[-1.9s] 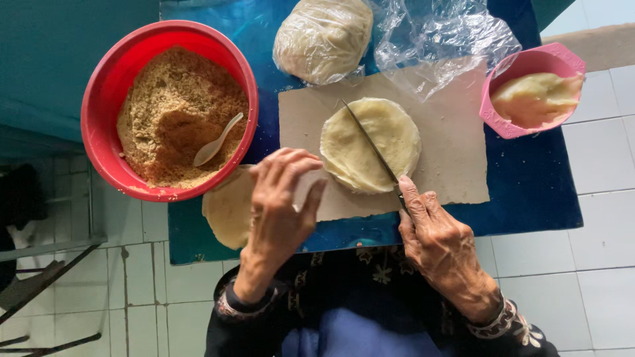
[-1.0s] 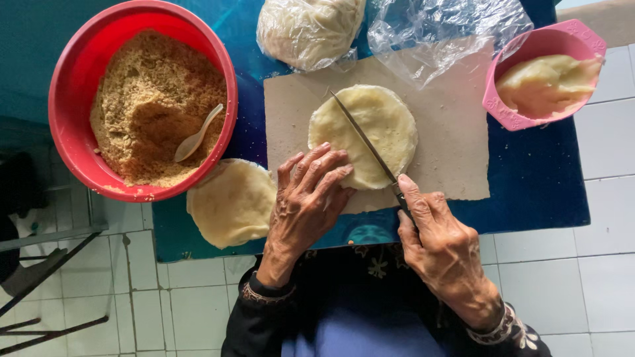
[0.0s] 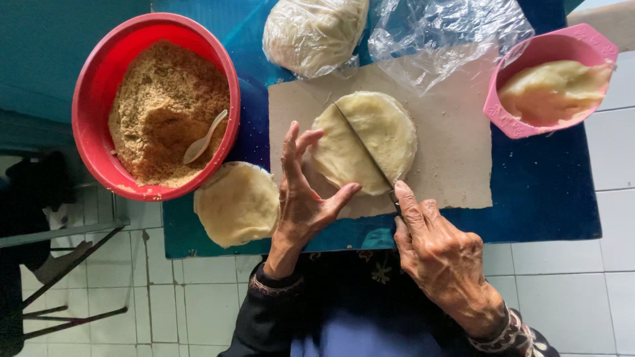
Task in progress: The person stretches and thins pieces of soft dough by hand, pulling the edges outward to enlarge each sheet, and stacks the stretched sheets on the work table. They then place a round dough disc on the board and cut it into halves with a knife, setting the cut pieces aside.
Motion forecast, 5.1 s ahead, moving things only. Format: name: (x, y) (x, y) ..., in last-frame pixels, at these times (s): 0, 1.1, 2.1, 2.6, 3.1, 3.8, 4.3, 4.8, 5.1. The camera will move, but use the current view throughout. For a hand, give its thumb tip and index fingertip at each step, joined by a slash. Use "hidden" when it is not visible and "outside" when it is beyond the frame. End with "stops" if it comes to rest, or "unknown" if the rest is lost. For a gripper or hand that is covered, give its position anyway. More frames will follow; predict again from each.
knife with dark handle: (379, 171) (385, 158) (386, 158) (392, 161) (398, 168) (400, 178) (403, 176) (410, 189) (413, 197)
left hand: (357, 188)/(292, 125) (379, 173)/(355, 128) (384, 176)/(359, 128) (384, 173)/(356, 123) (386, 170)/(351, 118) stops
right hand: (401, 221)/(401, 180) (409, 217)/(403, 172) (410, 209)/(402, 165) (415, 214)/(408, 167) (414, 218)/(407, 166) (414, 227)/(411, 180) (421, 234)/(419, 188) (429, 252)/(430, 204) (431, 258)/(432, 212)

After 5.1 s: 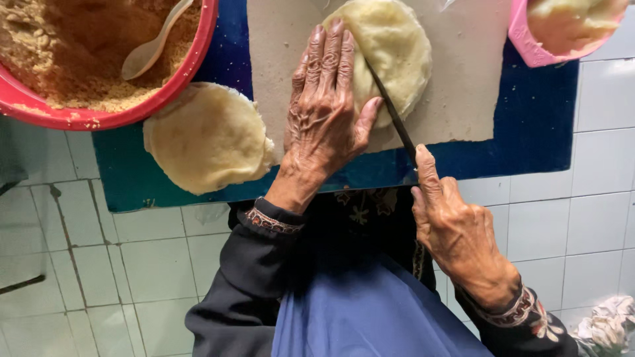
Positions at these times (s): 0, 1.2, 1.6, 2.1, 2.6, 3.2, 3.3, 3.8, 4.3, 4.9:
knife with dark handle: (404, 135) (407, 149) (402, 137) (405, 138) (417, 132) (394, 106) (394, 104) (397, 105) (387, 82) (386, 82)
right hand: (416, 197)/(426, 150) (418, 208)/(427, 166) (415, 199)/(423, 156) (421, 201)/(428, 154) (430, 185)/(437, 133) (402, 157)/(407, 104) (402, 155)/(406, 102) (407, 152)/(412, 102) (400, 139)/(399, 83) (398, 138)/(399, 81)

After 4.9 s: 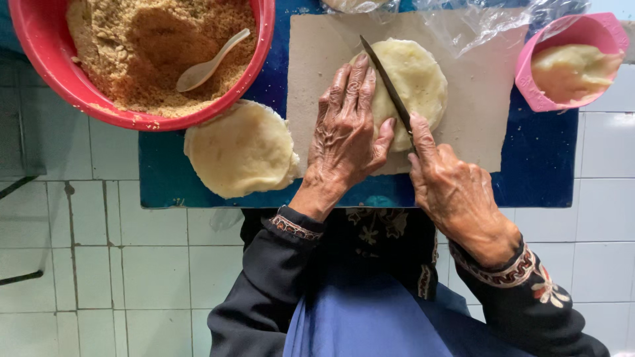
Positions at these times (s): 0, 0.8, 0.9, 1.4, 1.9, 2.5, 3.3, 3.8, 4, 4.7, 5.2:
knife with dark handle: (403, 113) (420, 166) (418, 162) (419, 157) (436, 148) (423, 143) (407, 122) (414, 151) (423, 181) (417, 157) (426, 161)
right hand: (411, 164)/(416, 114) (428, 224)/(441, 180) (425, 221)/(438, 179) (427, 215)/(436, 171) (445, 193)/(454, 144) (428, 183)/(435, 137) (411, 170)/(418, 120) (422, 211)/(432, 166) (430, 238)/(444, 196) (423, 208)/(434, 168) (430, 207)/(442, 165)

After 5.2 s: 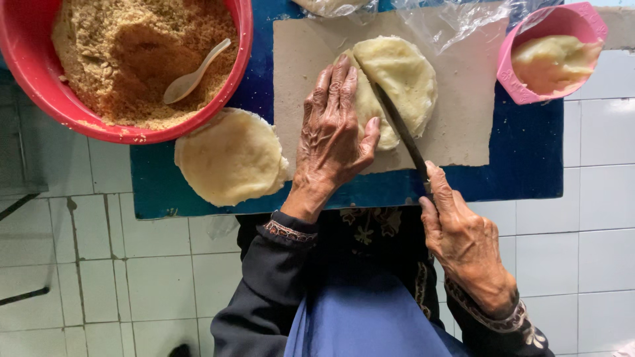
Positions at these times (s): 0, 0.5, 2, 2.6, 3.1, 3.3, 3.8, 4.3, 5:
knife with dark handle: (417, 158) (405, 136) (470, 203) (472, 143) (481, 142) stops
half-round stack of dough sheets: (366, 107) (366, 107) (366, 107) (366, 107) (367, 109) (367, 109) (365, 142) (363, 127) (358, 117)
left hand: (372, 123)/(348, 65) (373, 124)/(350, 66) (352, 99)/(320, 52) (338, 100)/(313, 58) (340, 96)/(315, 59) (340, 91)/(325, 70) (309, 135)/(300, 114) (335, 99)/(324, 77) (333, 84)/(325, 59)
right hand: (424, 204)/(433, 161) (415, 182)/(420, 138) (477, 252)/(484, 208) (460, 186)/(465, 157) (470, 179)/(465, 156) (471, 178)/(465, 156) (473, 178)/(463, 159) stops

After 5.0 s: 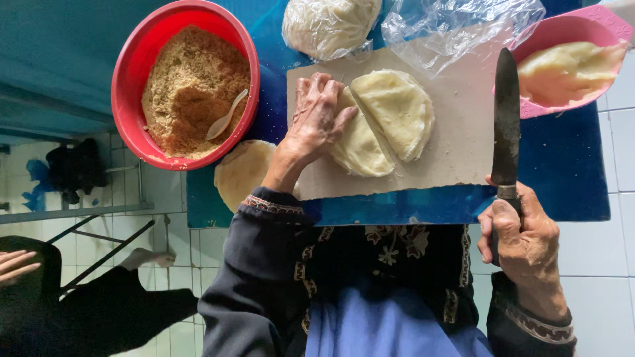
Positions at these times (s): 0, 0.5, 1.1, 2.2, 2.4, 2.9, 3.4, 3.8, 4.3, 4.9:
knife with dark handle: (505, 161) (504, 162) (503, 162) (470, 137) (465, 128) stops
half-round stack of dough sheets: (357, 142) (357, 142) (356, 140) (341, 185) (341, 210) (363, 224) (377, 228) (397, 245) (375, 242) (369, 230)
left hand: (352, 113)/(344, 92) (352, 112)/(345, 94) (351, 112)/(344, 97) (343, 201)/(334, 179) (340, 231)/(331, 202) (354, 223)/(348, 203) (368, 242)/(373, 210) (391, 257)/(407, 228) (368, 244)/(386, 205) (364, 218)/(377, 193)
right hand: (500, 202)/(491, 183) (500, 203)/(490, 184) (498, 211)/(490, 184) (472, 184)/(494, 151) (454, 182)/(480, 148) (365, 267)/(371, 217) (397, 243)/(399, 213) (403, 244)/(405, 187) (419, 230)/(393, 212) (480, 226)/(470, 215)

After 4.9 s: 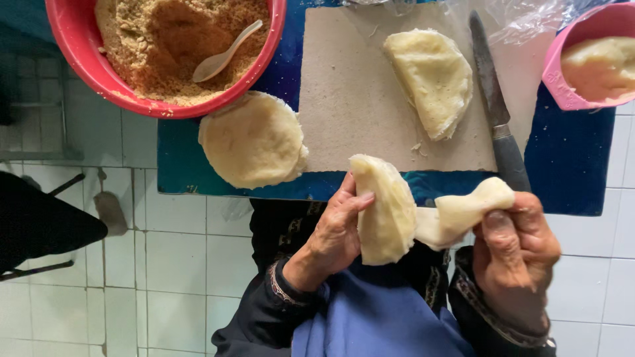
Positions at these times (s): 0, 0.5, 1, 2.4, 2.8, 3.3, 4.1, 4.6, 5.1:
half-round stack of dough sheets: (383, 209) (391, 201) (396, 198) (394, 195) (390, 193) (410, 210) (383, 169) (373, 128) (373, 126)
left hand: (370, 195)/(384, 169) (393, 196)/(393, 162) (390, 196)/(393, 160) (377, 184)/(387, 165) (370, 181)/(378, 161) (395, 218)/(394, 164) (378, 156)/(381, 147) (352, 122)/(356, 109) (355, 123)/(357, 106)
right hand: (497, 213)/(487, 201) (407, 194)/(405, 174) (413, 198)/(416, 178) (399, 219)/(422, 162) (421, 218)/(436, 173) (406, 221)/(420, 172) (457, 88)/(464, 55) (436, 72)/(453, 44) (434, 69)/(454, 42)

